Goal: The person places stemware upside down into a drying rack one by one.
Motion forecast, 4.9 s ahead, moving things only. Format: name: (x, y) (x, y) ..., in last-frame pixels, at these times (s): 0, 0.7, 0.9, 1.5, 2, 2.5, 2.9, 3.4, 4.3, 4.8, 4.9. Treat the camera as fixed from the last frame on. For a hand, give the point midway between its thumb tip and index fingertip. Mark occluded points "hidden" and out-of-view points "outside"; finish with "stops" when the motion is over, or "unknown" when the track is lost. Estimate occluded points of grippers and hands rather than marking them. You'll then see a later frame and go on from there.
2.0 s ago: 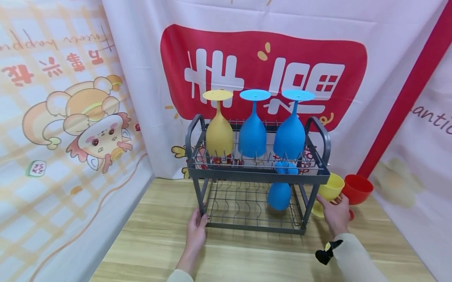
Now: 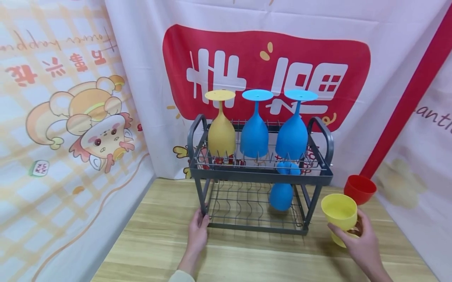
yellow plastic goblet: (340, 217) (315, 225) (312, 223) (286, 224) (285, 225) (275, 230) (269, 230) (266, 231) (261, 221) (255, 220) (254, 221)
right hand: (337, 212) (311, 224) (301, 225) (276, 225) (273, 226) (261, 232) (257, 232) (254, 234) (268, 231) (260, 223) (257, 223)

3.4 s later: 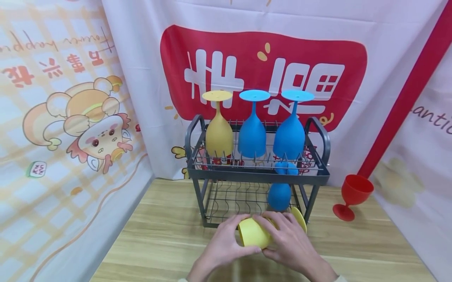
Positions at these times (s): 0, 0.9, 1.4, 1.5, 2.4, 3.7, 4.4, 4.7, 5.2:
yellow plastic goblet: (264, 231) (259, 221) (253, 220) (252, 221) (257, 222) (254, 196) (255, 192) stops
left hand: (252, 231) (245, 226) (243, 227) (244, 228) (251, 230) (203, 209) stops
right hand: (252, 233) (266, 231) (258, 223) (255, 223) (253, 225) (251, 197) (253, 193) stops

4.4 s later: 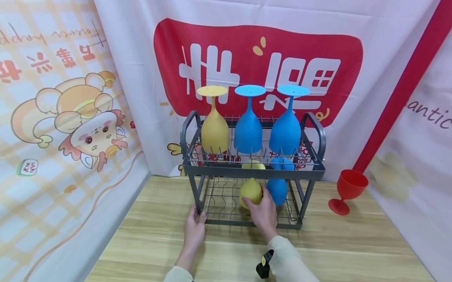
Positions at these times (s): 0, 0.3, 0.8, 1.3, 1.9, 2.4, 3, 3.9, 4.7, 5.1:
red plastic goblet: (349, 190) (349, 190) (349, 190) (349, 190) (349, 190) (349, 190) (350, 188) (346, 192) (340, 203) (327, 211)
right hand: (250, 189) (250, 189) (252, 192) (264, 200) (311, 206) (349, 197) (351, 189) (346, 188) (336, 201) (322, 209)

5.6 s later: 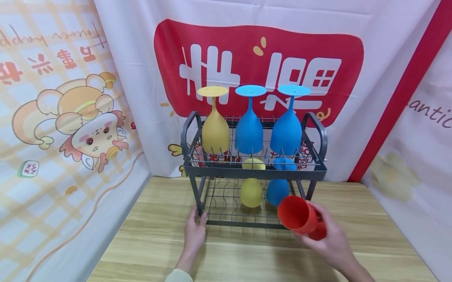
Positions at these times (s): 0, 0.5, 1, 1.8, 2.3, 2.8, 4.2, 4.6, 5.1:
red plastic goblet: (301, 217) (281, 221) (273, 222) (271, 222) (268, 223) (268, 226) (260, 219) (259, 219) (261, 221)
left hand: (201, 207) (200, 207) (196, 209) (246, 214) (251, 218) (252, 225) (244, 222) (247, 225) (248, 227)
right hand: (297, 217) (273, 221) (263, 223) (260, 225) (257, 226) (257, 229) (264, 220) (259, 218) (259, 219)

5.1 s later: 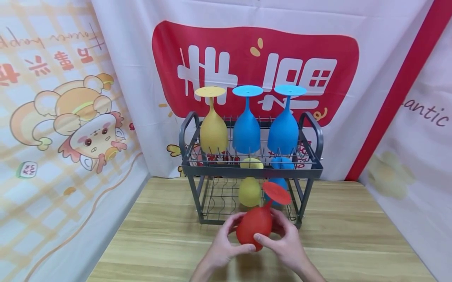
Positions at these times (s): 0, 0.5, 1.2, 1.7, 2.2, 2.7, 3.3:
red plastic goblet: (259, 220) (262, 218) (236, 203) (225, 194) (223, 191) (221, 187) (220, 186)
left hand: (246, 226) (196, 209) stops
right hand: (257, 218) (258, 216) (230, 203) (221, 195) stops

